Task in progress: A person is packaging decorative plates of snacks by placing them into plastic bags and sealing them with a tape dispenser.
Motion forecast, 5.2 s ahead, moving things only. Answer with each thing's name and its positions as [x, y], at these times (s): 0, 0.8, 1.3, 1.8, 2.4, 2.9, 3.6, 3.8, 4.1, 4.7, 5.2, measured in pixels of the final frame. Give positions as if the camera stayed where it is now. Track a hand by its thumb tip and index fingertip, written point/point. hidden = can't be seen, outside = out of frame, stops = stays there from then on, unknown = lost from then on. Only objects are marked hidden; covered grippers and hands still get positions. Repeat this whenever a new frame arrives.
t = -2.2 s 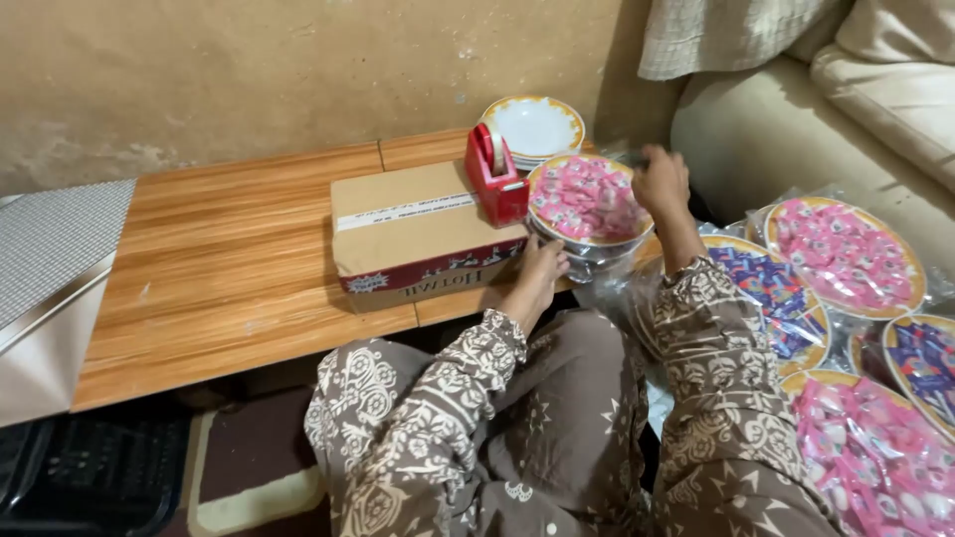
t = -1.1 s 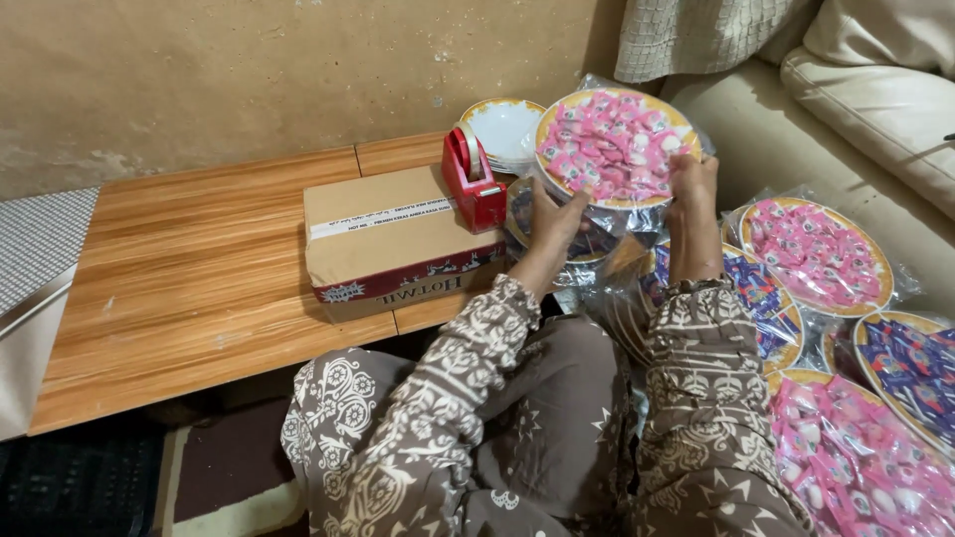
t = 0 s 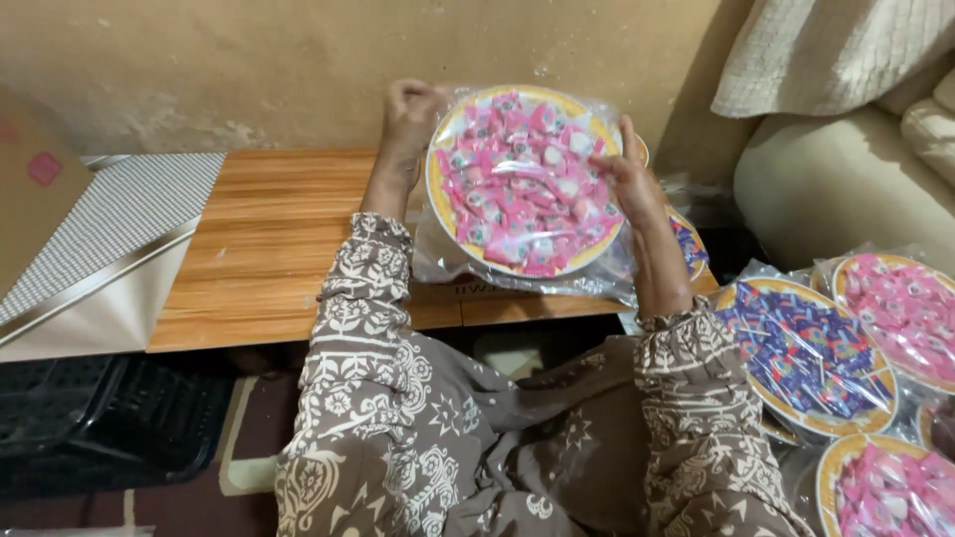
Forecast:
plastic-bagged plate of pink candies: [525, 182] [489, 212] [454, 178] [462, 208] [458, 223] [456, 221] [455, 223] [454, 225] [457, 226] [459, 222] [457, 231]
left hand: [436, 95]/[429, 90] [378, 159]/[411, 162] [403, 198]/[411, 173] [403, 233]/[428, 199] [418, 206]/[376, 185] [392, 187]/[400, 193] [458, 260]/[462, 275] [459, 274]/[465, 274] [477, 267]/[485, 268] [401, 333]/[441, 316] [426, 346]/[436, 314]
right hand: [600, 167]/[625, 118] [558, 178]/[548, 184] [516, 162]/[530, 151] [522, 210]/[513, 204] [499, 237]/[497, 217] [508, 251]/[502, 187] [522, 269]/[503, 262] [530, 267]/[509, 259] [532, 282]/[513, 277] [536, 342]/[514, 265] [524, 296]/[505, 285]

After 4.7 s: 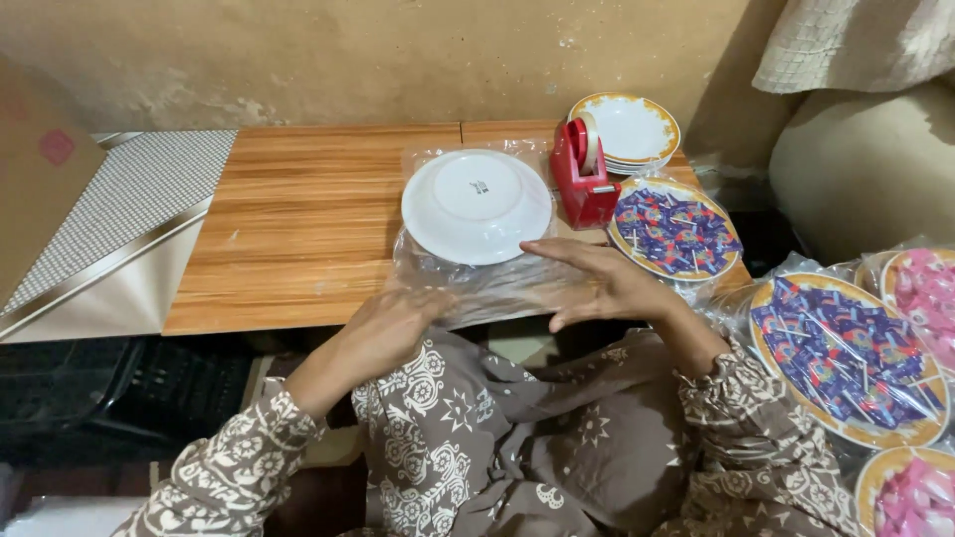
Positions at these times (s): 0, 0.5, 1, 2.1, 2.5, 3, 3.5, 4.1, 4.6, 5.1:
plastic-bagged plate of pink candies: [476, 206] [473, 214] [468, 219] [467, 220] [469, 225] [466, 223] [473, 228] stops
left hand: [416, 319]/[456, 302] [440, 332]/[450, 299] [442, 313]/[435, 295] [448, 313]/[420, 262] [442, 332]/[444, 302] [450, 331]/[444, 337] [419, 300]/[422, 259] [440, 297]/[460, 288] [423, 288]/[450, 274] [466, 254]/[478, 259]
right hand: [554, 331]/[533, 252] [542, 282]/[521, 270] [523, 263]/[517, 265] [510, 250]/[504, 253] [497, 255]/[499, 244] [472, 306]/[459, 266] [498, 296]/[487, 279] [499, 354]/[484, 337] [496, 314]/[490, 295] [509, 311]/[495, 300]

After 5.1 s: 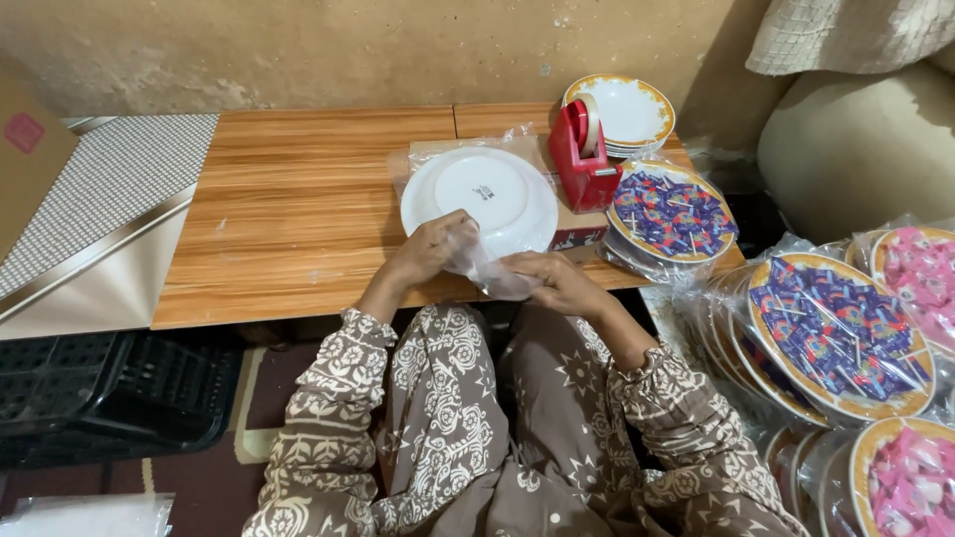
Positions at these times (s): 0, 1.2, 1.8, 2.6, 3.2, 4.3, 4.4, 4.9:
left hand: [470, 231]/[480, 237] [490, 232]/[488, 227] [476, 222]/[477, 223] [491, 233]/[483, 235] [500, 286]/[496, 261] [496, 247]/[491, 234] [496, 245]/[491, 237] [500, 210]/[500, 215]
right hand: [512, 289]/[498, 278] [513, 254]/[495, 266] [495, 287]/[488, 261] [505, 271]/[499, 275] [495, 267]/[485, 268] [516, 224]/[504, 234] [513, 222]/[501, 225] [509, 201]/[508, 193]

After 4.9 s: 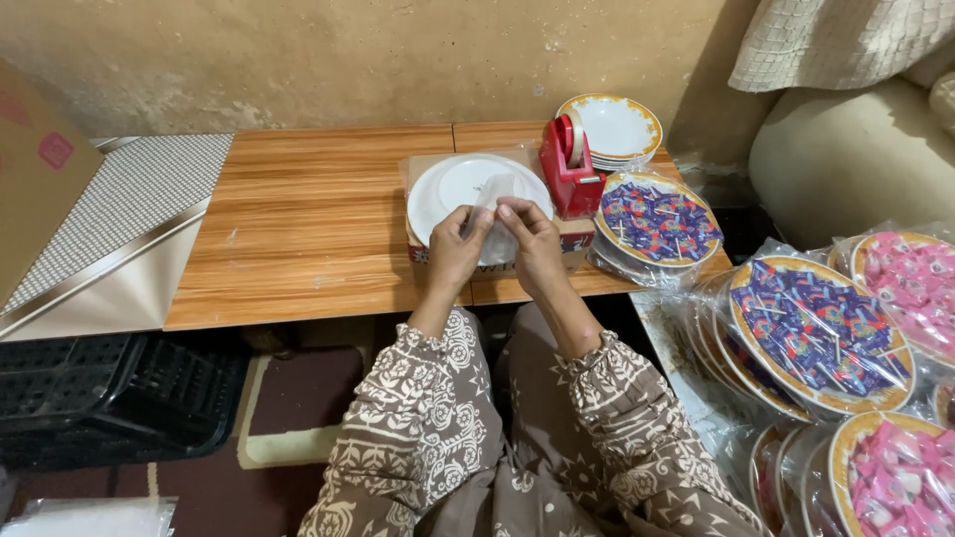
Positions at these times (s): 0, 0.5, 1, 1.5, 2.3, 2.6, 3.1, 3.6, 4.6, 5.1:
left hand: [492, 215]/[492, 221] [464, 204]/[486, 197] [476, 217]/[473, 215] [471, 241]/[482, 229] [465, 233]/[480, 236] [473, 244]/[481, 227] [467, 234]/[474, 225] [481, 252]/[481, 236] [479, 230]/[479, 231] [486, 215]/[483, 211]
right hand: [500, 206]/[499, 199] [502, 204]/[497, 189] [503, 226]/[504, 216] [496, 245]/[495, 220] [500, 252]/[495, 233] [509, 249]/[496, 229] [504, 236]/[499, 229] [508, 257]/[505, 232] [507, 227]/[513, 216] [509, 212]/[517, 209]

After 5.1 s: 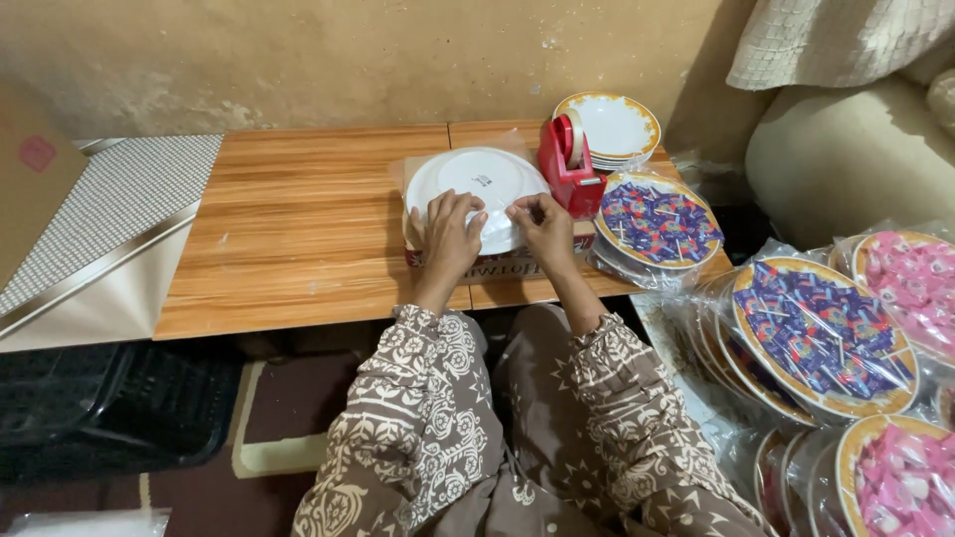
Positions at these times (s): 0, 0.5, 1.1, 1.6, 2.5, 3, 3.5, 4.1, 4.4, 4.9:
right hand: [507, 211]/[515, 207] [514, 205]/[516, 200] [597, 168]/[600, 171] [593, 166]/[599, 169] [594, 189]/[597, 192] [589, 200]/[593, 209] [506, 203]/[526, 175] [505, 195]/[499, 203] [497, 205]/[499, 200] [507, 203]/[502, 184]

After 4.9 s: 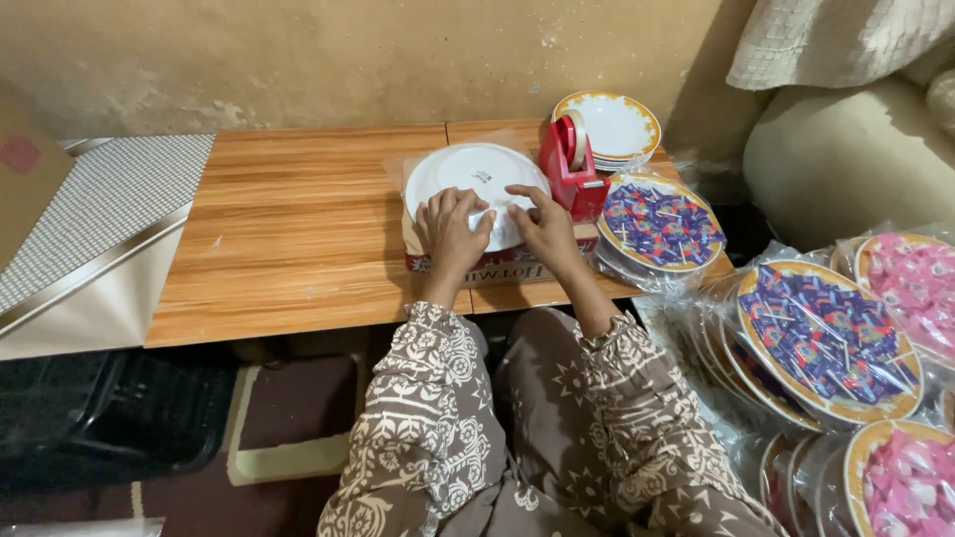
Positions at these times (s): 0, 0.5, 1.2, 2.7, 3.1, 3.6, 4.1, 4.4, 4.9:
plastic-bagged plate of pink candies: [477, 197] [477, 192] [482, 219] [482, 201] [487, 198] [476, 195] stops
left hand: [491, 217]/[483, 212] [491, 212]/[483, 208] [453, 217]/[433, 197] [480, 218]/[482, 203] [453, 226]/[472, 206] [494, 245]/[488, 248] [490, 234]/[494, 227] [496, 245]/[498, 231] [492, 231]/[482, 236]
right hand: [512, 210]/[507, 191] [518, 226]/[502, 206] [523, 250]/[505, 223] [566, 238]/[562, 241] [513, 282]/[512, 256] [515, 245]/[517, 245] [517, 231]/[512, 225] [515, 243]/[511, 224] [510, 233]/[517, 230]

